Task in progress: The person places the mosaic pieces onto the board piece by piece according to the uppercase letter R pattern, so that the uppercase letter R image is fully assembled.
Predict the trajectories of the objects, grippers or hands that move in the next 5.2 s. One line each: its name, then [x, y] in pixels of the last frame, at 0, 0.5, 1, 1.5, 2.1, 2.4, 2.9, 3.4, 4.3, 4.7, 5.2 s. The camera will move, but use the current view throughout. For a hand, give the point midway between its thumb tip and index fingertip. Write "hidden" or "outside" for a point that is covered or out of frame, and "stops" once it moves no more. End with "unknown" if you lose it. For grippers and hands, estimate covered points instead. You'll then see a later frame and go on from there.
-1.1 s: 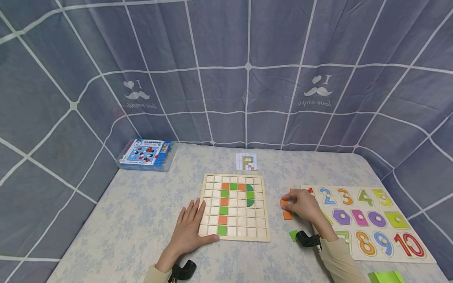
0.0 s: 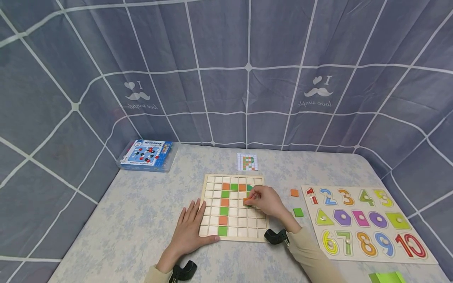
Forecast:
green square tile: [298, 212] [298, 212] [298, 212] [298, 212] [298, 212] [298, 212] [298, 211] [298, 211] [299, 213] [294, 208] [260, 198]
right hand: [245, 202] [239, 203] [241, 204] [258, 199] [287, 202] [292, 205] [294, 209] [293, 213] [295, 216] [292, 210] [259, 200]

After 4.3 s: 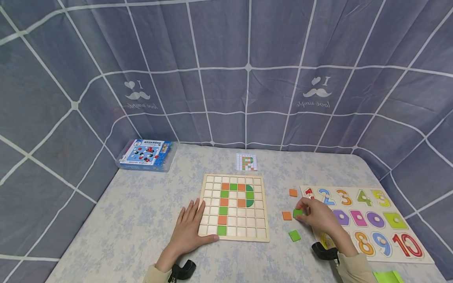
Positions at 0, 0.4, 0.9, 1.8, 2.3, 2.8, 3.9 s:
green square tile: [297, 213] [293, 208] [259, 198] [232, 202] stops
right hand: [294, 216] [290, 209] [258, 199] [231, 201] [230, 204] [231, 203] [273, 201]

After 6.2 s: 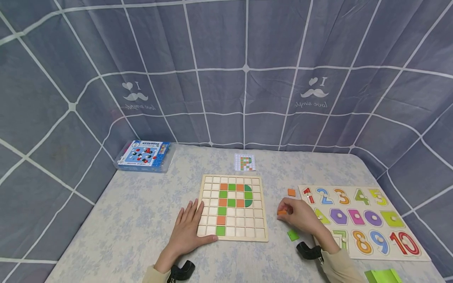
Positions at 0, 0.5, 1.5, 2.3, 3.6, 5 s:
orange square tile: [282, 212] [250, 209] [231, 211] stops
right hand: [276, 216] [246, 211] [227, 212] [229, 212] [258, 211] [282, 228]

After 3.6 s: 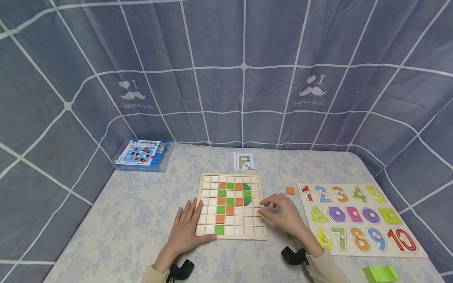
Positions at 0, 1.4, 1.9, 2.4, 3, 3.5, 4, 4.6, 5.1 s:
green square tile: [290, 236] [290, 236] [291, 232] [292, 233] [287, 232] [255, 218] [239, 217] stops
right hand: [256, 209] [280, 227] [285, 234] [288, 236] [284, 233] [253, 220] [237, 220] stops

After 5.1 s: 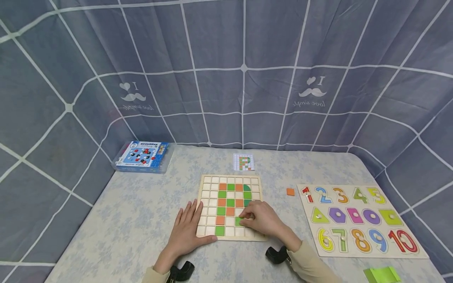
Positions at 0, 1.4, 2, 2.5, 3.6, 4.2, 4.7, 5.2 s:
orange square tile: [290, 192] [290, 192] [291, 190] [291, 190] [282, 194] [251, 223] [249, 230] [249, 232]
right hand: [237, 222] [280, 190] [285, 191] [285, 192] [277, 197] [247, 227] [244, 232] [245, 234]

